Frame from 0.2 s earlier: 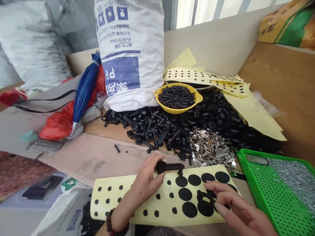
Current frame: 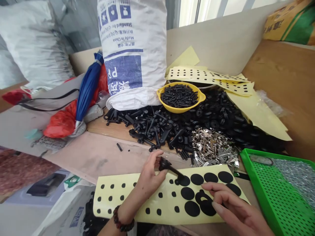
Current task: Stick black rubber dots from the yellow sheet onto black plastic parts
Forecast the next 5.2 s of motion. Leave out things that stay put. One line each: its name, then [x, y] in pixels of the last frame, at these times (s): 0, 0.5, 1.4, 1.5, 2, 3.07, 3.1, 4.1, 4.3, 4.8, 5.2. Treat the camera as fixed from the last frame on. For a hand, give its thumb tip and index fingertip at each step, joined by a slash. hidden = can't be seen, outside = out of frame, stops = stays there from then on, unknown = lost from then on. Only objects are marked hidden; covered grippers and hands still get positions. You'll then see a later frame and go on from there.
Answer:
black plastic arm with round head: [169, 168] [177, 163] [194, 188] [195, 188] [196, 192] [196, 194] [196, 194] [195, 196] [195, 196] [192, 191] [193, 198]
black rubber dot: [203, 199] [206, 195] [211, 191] [211, 191] [209, 195] [207, 198] [206, 198] [202, 200] [200, 200] [200, 198] [203, 209]
left hand: [164, 171]/[165, 154] [179, 165]/[172, 155] [194, 194]/[202, 184] [195, 190]/[204, 187] [195, 187]/[203, 190] [196, 193]/[201, 191] [195, 193]/[201, 191] [195, 191]/[201, 193] [197, 193]/[200, 189] [193, 194]/[198, 188] [200, 200]/[200, 200]
right hand: [214, 202]/[216, 213] [213, 198]/[216, 210] [216, 191]/[222, 204] [215, 191]/[222, 205] [213, 194]/[221, 207] [212, 196]/[220, 210] [212, 196]/[220, 209] [208, 196]/[215, 208] [207, 195]/[214, 207] [206, 193]/[209, 202] [202, 201]/[206, 209]

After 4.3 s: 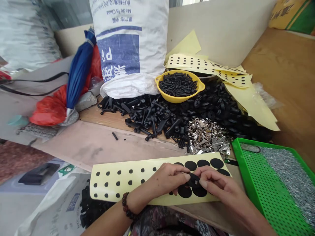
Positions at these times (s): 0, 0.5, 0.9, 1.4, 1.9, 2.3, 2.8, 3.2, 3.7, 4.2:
black plastic arm with round head: [187, 180] [185, 176] [185, 182] [189, 181] [193, 195] [189, 202] hidden hidden hidden hidden
black rubber dot: [195, 181] [193, 180] [192, 186] [194, 183] [200, 190] [191, 200] hidden hidden hidden hidden
left hand: [189, 177]/[192, 174] [186, 178]/[190, 173] [192, 183]/[192, 183] [199, 181]/[188, 177] [207, 187]/[194, 183] [197, 202]/[187, 197] [129, 179]/[131, 172] [176, 188]/[183, 185] [200, 202]/[201, 190] [201, 204]/[200, 190]
right hand: [199, 179]/[204, 189] [198, 177]/[200, 185] [194, 184]/[197, 190] [206, 184]/[198, 184] [210, 189]/[201, 181] [196, 202]/[184, 193] [199, 178]/[193, 179] [210, 187]/[203, 184] [212, 190]/[205, 185] [209, 187]/[206, 192]

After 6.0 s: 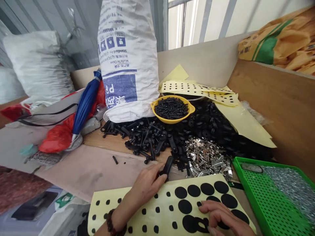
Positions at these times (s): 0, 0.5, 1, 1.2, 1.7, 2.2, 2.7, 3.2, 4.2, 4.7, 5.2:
black plastic arm with round head: [166, 168] [161, 172] [182, 180] [193, 202] [196, 201] [195, 207] [195, 208] stops
black rubber dot: hidden hidden [216, 225] [219, 216] [212, 209] [209, 212] [207, 214] stops
left hand: [162, 175]/[167, 166] [158, 168]/[167, 170] [183, 188]/[185, 185] [192, 209]/[190, 211] [197, 211]/[193, 204] [193, 216]/[200, 201] [190, 219]/[200, 207] [191, 220]/[201, 207] [196, 214]/[201, 209] [202, 215]/[202, 207] [205, 210]/[204, 206]

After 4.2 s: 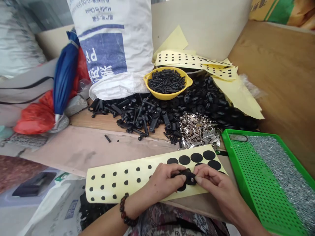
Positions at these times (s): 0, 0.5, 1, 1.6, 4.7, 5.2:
black plastic arm with round head: hidden hidden hidden hidden [165, 157] [175, 173]
black rubber dot: [185, 159] [185, 159] [185, 159] [185, 159] [188, 167] [193, 171]
left hand: [184, 178]/[188, 173] [189, 178]/[189, 172] [192, 174]/[191, 171] [106, 196]/[109, 197] [155, 159]/[163, 154] [174, 178]/[176, 177]
right hand: [194, 177]/[201, 185] [196, 177]/[199, 186] [210, 182]/[200, 178] [187, 190]/[180, 188] [195, 166]/[194, 172] [198, 170]/[199, 178]

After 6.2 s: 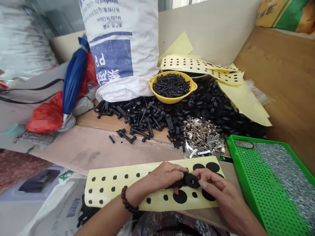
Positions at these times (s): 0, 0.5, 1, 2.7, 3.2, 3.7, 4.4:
yellow sheet of black dots: [157, 186] [157, 186] [157, 186] [157, 186] [157, 186] [157, 186] [151, 192]
black plastic arm with round head: [126, 136] [126, 136] [126, 136] [126, 136] [126, 136] [119, 134] [181, 172]
left hand: [184, 175]/[192, 177] [184, 175]/[192, 177] [186, 179]/[191, 176] [187, 205]/[186, 197] [98, 213]/[106, 199] [128, 139]/[127, 140] [181, 177]/[181, 162]

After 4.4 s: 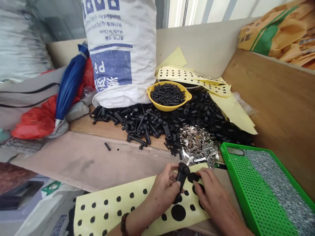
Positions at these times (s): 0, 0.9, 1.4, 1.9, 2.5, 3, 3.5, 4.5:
yellow sheet of black dots: [150, 203] [152, 202] [156, 198] [156, 201] stops
black plastic arm with round head: [181, 181] [193, 175] [182, 175] [172, 175] [174, 178] [172, 180] [171, 180] [179, 184]
black rubber dot: [193, 177] [198, 176] [201, 176] [198, 179] [195, 179] [195, 185] [194, 177] [198, 186]
left hand: [181, 186]/[180, 171] [190, 179]/[190, 161] [187, 173]/[180, 157] [174, 170]/[173, 168] [178, 175]/[177, 170] [176, 178]/[177, 171] [176, 176]/[175, 168] [182, 180]/[186, 175]
right hand: [199, 181]/[194, 177] [200, 176]/[197, 180] [200, 181]/[200, 187] [200, 181]/[196, 187] [199, 187]/[194, 189] [201, 192]/[200, 197] [203, 183]/[203, 188] [204, 184]/[210, 196]

